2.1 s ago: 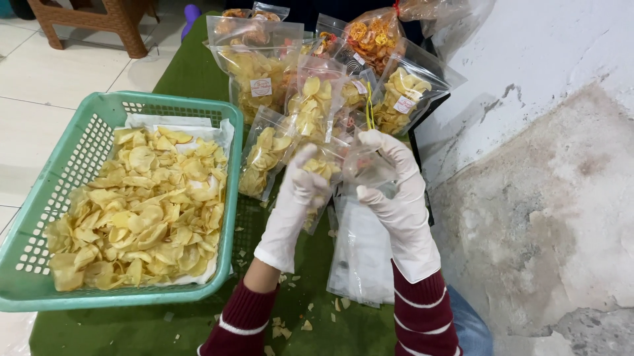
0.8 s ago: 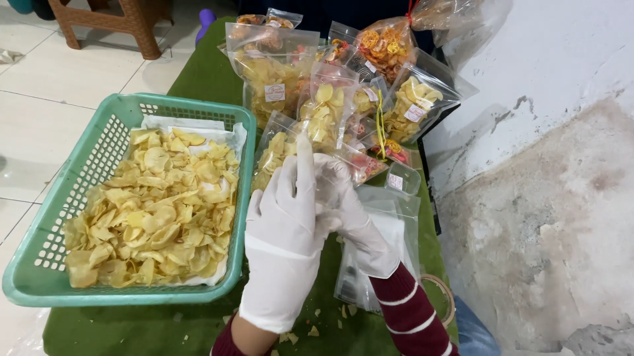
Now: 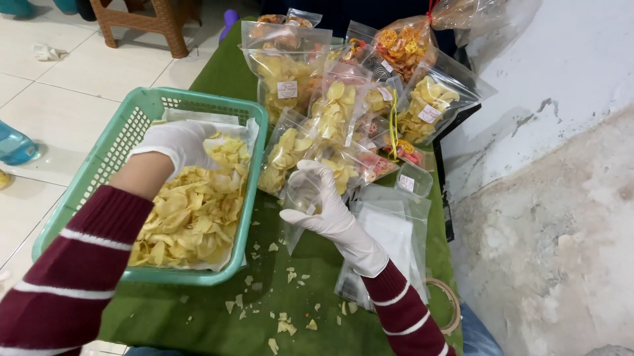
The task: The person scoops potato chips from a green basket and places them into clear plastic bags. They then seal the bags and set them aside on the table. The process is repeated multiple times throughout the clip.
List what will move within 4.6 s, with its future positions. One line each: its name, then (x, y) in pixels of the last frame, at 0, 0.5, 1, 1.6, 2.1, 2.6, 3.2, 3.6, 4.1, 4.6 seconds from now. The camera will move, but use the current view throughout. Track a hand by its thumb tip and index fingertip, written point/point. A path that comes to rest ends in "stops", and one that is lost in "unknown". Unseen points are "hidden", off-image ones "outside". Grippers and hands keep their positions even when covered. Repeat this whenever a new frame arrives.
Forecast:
handful of potato chips: hidden hidden (202, 169) (308, 158) (302, 180) hidden hidden hidden hidden hidden
handful of potato chips: hidden hidden hidden hidden hidden hidden hidden (226, 150) (234, 122) (317, 161)
left hand: (215, 169)/(215, 131) (205, 217)/(222, 182) (199, 174)/(212, 159) (313, 157)/(321, 148) (312, 178)/(328, 161) (232, 153)/(236, 136) (223, 174)/(235, 153) (222, 161)/(227, 146) (236, 131)/(238, 122) (319, 166)/(321, 150)
right hand: (283, 214)/(305, 162) (280, 216)/(300, 166) (283, 213)/(301, 165) (300, 209)/(292, 165) (279, 211)/(295, 146) (285, 210)/(301, 161) stops

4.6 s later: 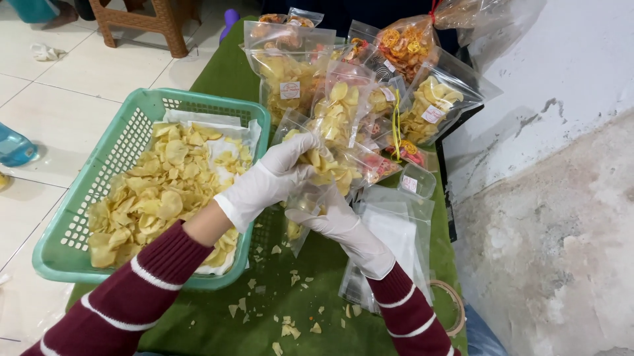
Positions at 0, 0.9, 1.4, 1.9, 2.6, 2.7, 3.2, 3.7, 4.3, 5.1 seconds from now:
handful of potato chips: (320, 164) (313, 174) (313, 183) (311, 188) hidden hidden hidden hidden hidden hidden
left hand: (322, 169)/(324, 153) (313, 189)/(318, 168) (289, 191)/(305, 170) (312, 203)/(327, 177) (335, 182)/(345, 173) (347, 173)/(332, 180) (331, 187)/(344, 162) (325, 162)/(333, 159) (286, 156)/(293, 139) (213, 234)/(230, 197)
right hand: (288, 214)/(302, 169) (290, 208)/(300, 171) (289, 219)/(303, 173) (290, 219)/(294, 177) (285, 218)/(288, 171) (288, 217)/(290, 172) (300, 218)/(298, 185) (285, 220)/(296, 180) (299, 213)/(312, 162) (288, 217)/(299, 167)

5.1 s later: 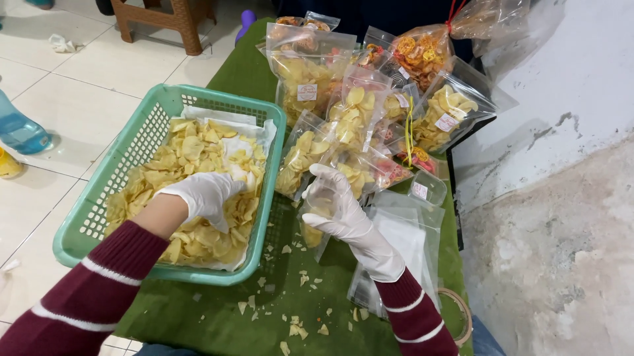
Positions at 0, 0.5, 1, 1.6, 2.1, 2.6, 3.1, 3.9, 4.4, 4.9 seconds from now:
handful of potato chips: hidden (236, 195) (243, 157) (336, 172) (327, 180) (325, 187) (313, 190) (309, 184) hidden hidden
left hand: (225, 230)/(243, 195) (228, 209)/(239, 195) (249, 160)/(250, 143) (332, 164)/(329, 154) (327, 174)/(328, 163) (329, 179)/(332, 175) (312, 183)/(315, 177) (306, 176)/(307, 168) (319, 187)/(322, 188) (314, 191)/(319, 190)
right hand: (303, 218)/(316, 169) (297, 222)/(311, 169) (298, 219)/(313, 171) (295, 221)/(311, 175) (298, 220)/(312, 176) (298, 214)/(303, 181) (304, 219)/(321, 168) (310, 206)/(321, 183) (326, 199)/(332, 207) (317, 207)/(323, 207)

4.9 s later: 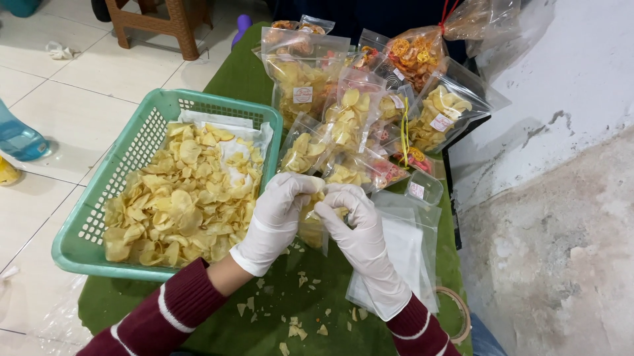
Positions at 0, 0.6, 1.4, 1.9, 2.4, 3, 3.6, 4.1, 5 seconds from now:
clear plastic zip bag: (314, 217) (320, 217) (318, 224) (318, 216) (325, 219) (323, 223) (322, 224) (323, 222) (328, 225)
left hand: (311, 192)/(317, 191) (317, 197)/(322, 194) (314, 209)/(330, 207) (305, 198)/(319, 183) (317, 206)/(318, 195) (324, 188)/(318, 179) (323, 214)/(325, 192) (320, 213)/(315, 184) (309, 188)/(310, 195)
right hand: (315, 207)/(321, 208) (341, 208)/(350, 218) (332, 223)/(340, 227) (326, 223)/(328, 219) (363, 240)/(366, 232) (357, 236)/(361, 231) (337, 209)/(343, 202) (350, 216)/(350, 213) (359, 213)/(355, 221)

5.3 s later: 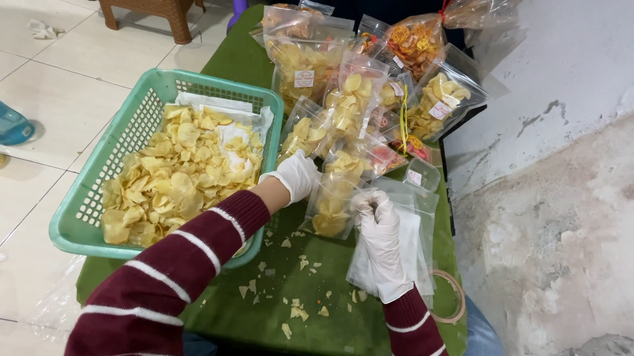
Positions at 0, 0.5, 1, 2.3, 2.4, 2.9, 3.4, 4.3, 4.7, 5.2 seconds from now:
single potato chip: hidden hidden hidden (238, 142) (265, 152) (342, 179) hidden hidden hidden hidden
left hand: (309, 178)/(308, 183) (316, 155)/(307, 144) (342, 177)/(335, 169) (225, 156)/(229, 148) (253, 157)/(255, 145) (344, 179)/(345, 171) (332, 178)/(342, 175) (320, 198)/(318, 197) (319, 197)/(319, 203) (313, 194)/(314, 198)

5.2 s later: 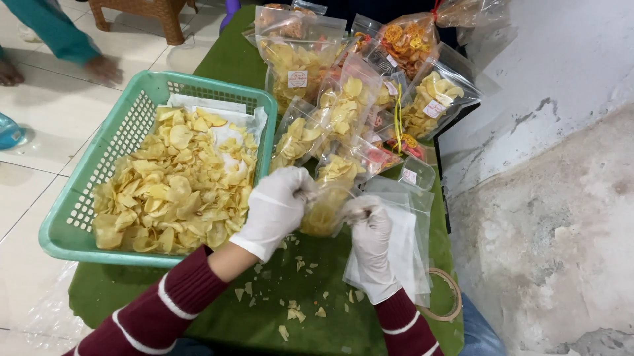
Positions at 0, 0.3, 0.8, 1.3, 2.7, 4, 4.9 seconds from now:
left hand: (309, 194)/(309, 198) (314, 189)/(314, 182) (308, 182)/(311, 168) (298, 207)/(294, 209) (328, 234)/(323, 185) (327, 209)/(318, 196) (332, 237)/(330, 199)
right hand: (350, 202)/(344, 214) (354, 205)/(348, 215) (349, 203)/(342, 215) (326, 216)/(332, 211) (332, 209)/(341, 187) (346, 211)/(353, 214) (328, 220)/(346, 187)

